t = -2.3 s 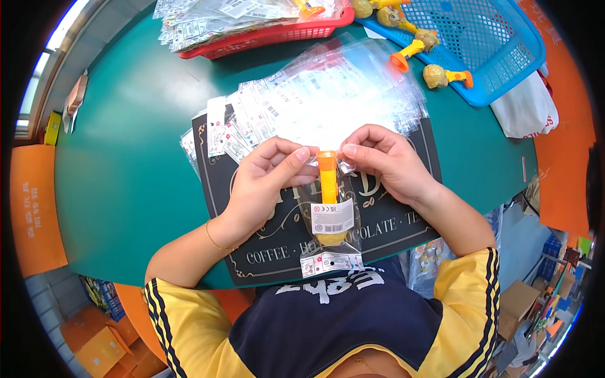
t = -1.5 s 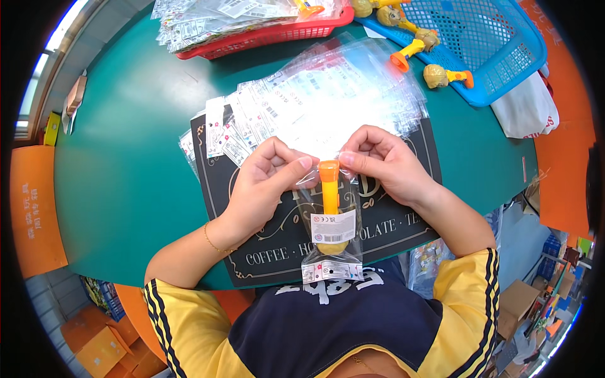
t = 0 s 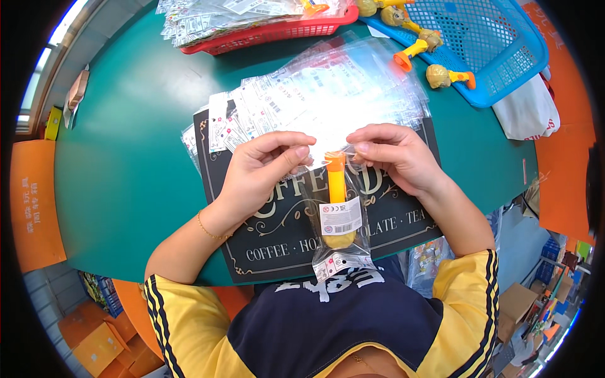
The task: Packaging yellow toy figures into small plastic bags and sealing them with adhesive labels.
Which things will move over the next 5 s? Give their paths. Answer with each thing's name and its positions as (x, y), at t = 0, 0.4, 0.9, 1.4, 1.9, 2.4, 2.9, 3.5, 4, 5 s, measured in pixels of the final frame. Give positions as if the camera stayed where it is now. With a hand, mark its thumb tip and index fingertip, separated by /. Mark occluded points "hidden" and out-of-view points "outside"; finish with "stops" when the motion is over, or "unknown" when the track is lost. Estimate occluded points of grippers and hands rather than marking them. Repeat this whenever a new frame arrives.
yellow toy figure in clear bag: (339, 210) (339, 209) (340, 209) (340, 200) (342, 199) (342, 198) (347, 201) (346, 200) (350, 195) (458, 179)
left hand: (303, 152)/(311, 143) (292, 162)/(298, 166) (292, 163)/(290, 172) (293, 159)/(298, 162) (294, 157)/(299, 159) (291, 158)/(296, 162) (291, 160)/(298, 164) (292, 156)/(298, 162) (307, 151)/(297, 122) (298, 147)/(303, 123)
right hand: (361, 149)/(348, 140) (368, 155)/(367, 157) (368, 157)/(369, 164) (366, 146)/(359, 152) (366, 144)/(358, 149) (361, 151)/(356, 132) (369, 142)/(366, 134) (357, 145)/(352, 132) (361, 146)/(356, 131) (475, 151)/(474, 135)

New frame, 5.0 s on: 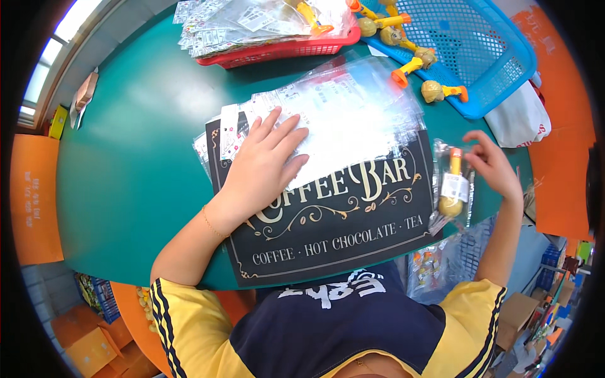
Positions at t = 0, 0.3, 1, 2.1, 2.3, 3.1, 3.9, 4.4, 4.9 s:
yellow toy figure in clear bag: (453, 186) (495, 190) hidden (493, 185) stops
yellow toy figure with orange base: (442, 92) (442, 92) (397, 86) (341, 144) (344, 150) (330, 160) (308, 190) (295, 207) (294, 229)
clear plastic bag with white label: hidden (301, 215) (309, 218) (316, 220) (316, 225) (311, 227) (295, 222) (293, 227) (294, 231)
clear plastic bag with white label: hidden hidden (319, 196) (330, 223) stops
left hand: (304, 156)/(309, 135) (316, 177)/(315, 161) (313, 159)/(313, 133) (312, 168)/(311, 158) (316, 174)/(312, 153) (308, 148)/(319, 140) (299, 152)/(292, 128) (294, 147)/(287, 126) (290, 143)/(281, 125)
right hand: (468, 160)/(467, 145) (503, 162)/(506, 148) (406, 106)/(397, 95) (365, 136)/(345, 126) (367, 143)/(345, 133) (353, 159)/(329, 152) (342, 168)/(311, 152) (324, 180)/(311, 165) (314, 203)/(301, 171)

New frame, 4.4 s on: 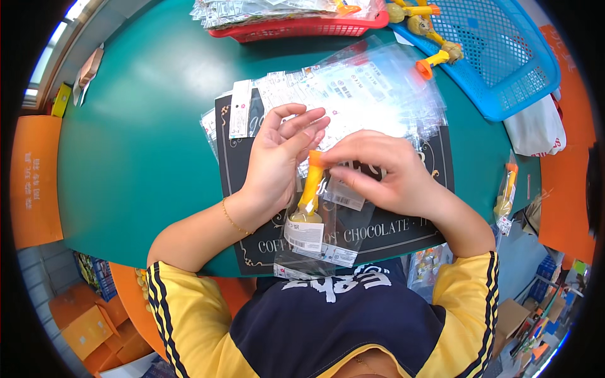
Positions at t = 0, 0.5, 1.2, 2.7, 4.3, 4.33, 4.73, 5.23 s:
yellow toy figure with orange base: (309, 197) (307, 220) (324, 184) (337, 203) (334, 187) (333, 189) (325, 200) (320, 203)
clear plastic bag with white label: (305, 217) (306, 222) (323, 191) (333, 209) (329, 196) (329, 198) (320, 210) (316, 211)
left hand: (312, 131)/(305, 107) (308, 127)/(299, 106) (301, 111)/(289, 89) (335, 171)/(336, 135) (324, 164)/(321, 154) (323, 166)/(321, 156) (311, 183)/(313, 162) (330, 143)/(321, 121)
right hand: (343, 169)/(331, 153) (329, 194)/(319, 158) (352, 141)/(345, 117) (378, 163)/(355, 133) (363, 167)/(336, 118) (362, 168)/(335, 119) (373, 143)/(351, 110) (361, 164)/(345, 136)

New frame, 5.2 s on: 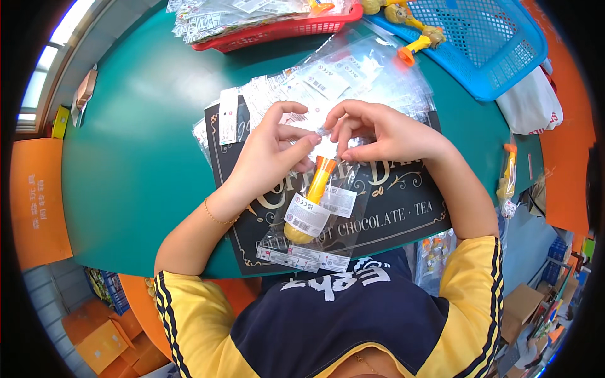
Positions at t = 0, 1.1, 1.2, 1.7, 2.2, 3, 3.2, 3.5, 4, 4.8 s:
yellow toy figure with orange base: (312, 199) (326, 207) (326, 208) (340, 179) (342, 177) (338, 172) (339, 172) (339, 173) (335, 168) (333, 182)
clear plastic bag with white label: (308, 208) (325, 214) (324, 215) (342, 188) (343, 186) (340, 183) (342, 183) (341, 184) (337, 179) (335, 192)
left hand: (316, 139)/(306, 120) (312, 143)/(307, 112) (314, 144)/(309, 113) (292, 124)/(282, 103) (308, 129)/(290, 100) (294, 121)/(275, 94) (305, 125)/(311, 123) (314, 131)/(315, 134) (296, 126)/(298, 131) (310, 135)/(312, 137)
right hand: (349, 157)/(330, 131) (331, 148)/(323, 135) (331, 142)/(326, 131) (476, 132)/(475, 129) (435, 254)/(438, 252) (348, 118)/(343, 120) (351, 121)/(345, 122) (351, 121)/(342, 122) (356, 113)/(350, 114) (345, 132)/(345, 135)

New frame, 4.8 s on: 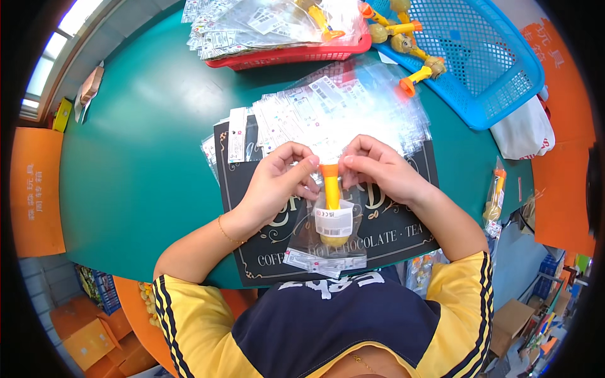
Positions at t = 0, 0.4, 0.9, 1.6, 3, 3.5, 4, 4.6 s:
right hand: (347, 158)/(346, 161) (350, 155)/(345, 154) (349, 160)/(345, 161) (350, 161)/(348, 161) (350, 161)/(352, 159) (353, 157)/(342, 150) (351, 157)/(343, 157) (354, 150)/(348, 148)

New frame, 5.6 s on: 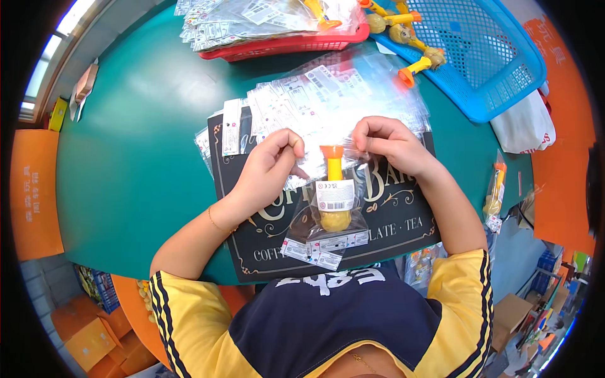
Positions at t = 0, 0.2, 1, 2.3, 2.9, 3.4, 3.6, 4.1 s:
yellow toy figure with orange base: (335, 187) (333, 187) (333, 182) (325, 177) (325, 185) (331, 186) (329, 191) (338, 190)
clear plastic bag with white label: (336, 193) (334, 192) (334, 189) (323, 188) (324, 194) (330, 195) (327, 200) (338, 199)
left hand: (296, 149)/(301, 155) (296, 146)/(302, 152) (297, 135)/(297, 130) (300, 143)/(305, 129) (308, 149)/(308, 150) (308, 150)/(311, 145) (301, 143)/(305, 144) (307, 148)/(307, 148)
right hand: (359, 144)/(363, 150) (356, 144)/(357, 152) (364, 144)/(357, 150) (357, 132)/(342, 138) (352, 152)/(348, 156) (359, 140)/(351, 143) (354, 148)/(349, 154) (350, 138)/(340, 140)

